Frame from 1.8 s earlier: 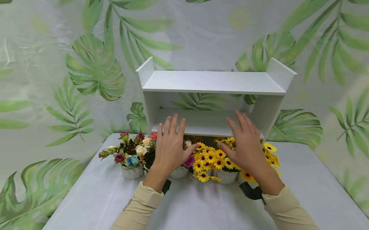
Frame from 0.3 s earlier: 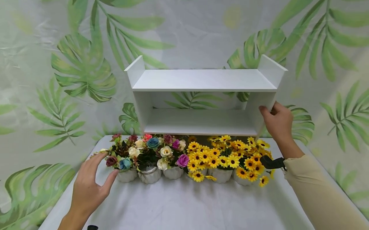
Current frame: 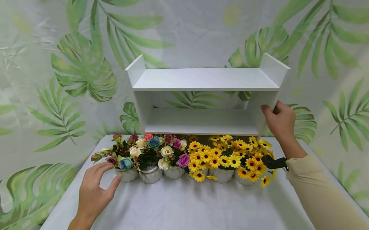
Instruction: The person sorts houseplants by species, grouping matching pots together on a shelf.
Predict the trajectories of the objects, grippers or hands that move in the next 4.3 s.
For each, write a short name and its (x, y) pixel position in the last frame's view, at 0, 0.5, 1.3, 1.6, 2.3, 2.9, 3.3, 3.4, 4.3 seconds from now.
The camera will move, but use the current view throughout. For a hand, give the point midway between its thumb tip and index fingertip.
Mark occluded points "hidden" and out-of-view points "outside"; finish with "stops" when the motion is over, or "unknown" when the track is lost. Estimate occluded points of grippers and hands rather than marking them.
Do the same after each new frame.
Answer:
white pot of burgundy and cream roses: (123, 162) (123, 162) (123, 162) (123, 162) (98, 147) (100, 134) (107, 117) (111, 110) (174, 52)
left hand: (121, 169) (113, 175) (131, 162) (132, 163) (106, 150) (105, 135) (111, 120) (116, 115) (178, 62)

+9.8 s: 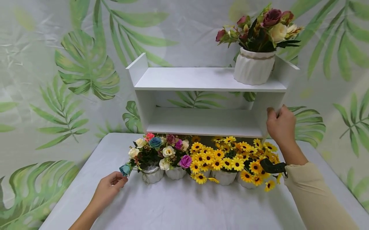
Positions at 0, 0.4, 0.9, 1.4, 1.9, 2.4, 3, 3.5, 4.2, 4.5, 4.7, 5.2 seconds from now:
white pot of blue, cream and pink roses: (150, 160) (150, 160) (151, 160) (151, 160) (151, 159) (151, 159) (132, 158) (119, 137) (113, 81) (127, 50) (142, 37) (179, 38)
left hand: (131, 177) (148, 165) (149, 168) (151, 166) (151, 167) (156, 162) (139, 162) (126, 142) (123, 88) (138, 66) (152, 52) (185, 51)

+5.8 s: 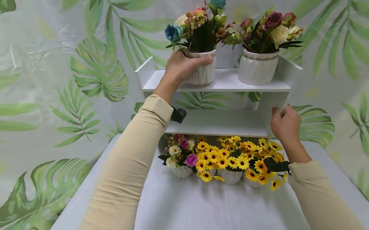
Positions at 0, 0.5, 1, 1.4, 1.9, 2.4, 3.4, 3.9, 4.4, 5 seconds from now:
white pot of blue, cream and pink roses: (201, 46) (211, 49) (213, 47) stops
left hand: (205, 59) (218, 64) (215, 56) (214, 56) (214, 56) (201, 64) (166, 169) (177, 165) (186, 160) (188, 160)

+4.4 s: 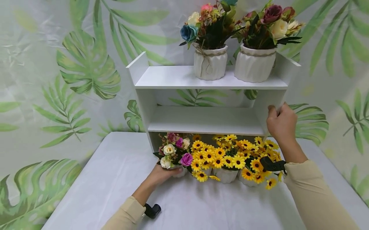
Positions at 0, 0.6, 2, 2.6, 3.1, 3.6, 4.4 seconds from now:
white pot of magenta and cream roses: (176, 157) (176, 158) (149, 151) (140, 149) (136, 131) (138, 92) (153, 28)
left hand: (181, 160) (182, 160) (157, 152) (150, 151) (146, 133) (149, 99) (163, 38)

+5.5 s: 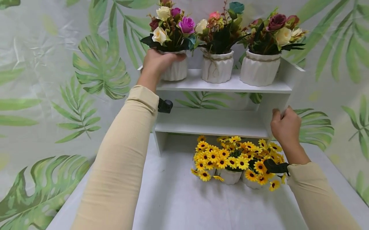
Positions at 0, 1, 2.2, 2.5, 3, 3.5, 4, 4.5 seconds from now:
left hand: (178, 52) (178, 54) (181, 94) (188, 150) (196, 169) (203, 160) stops

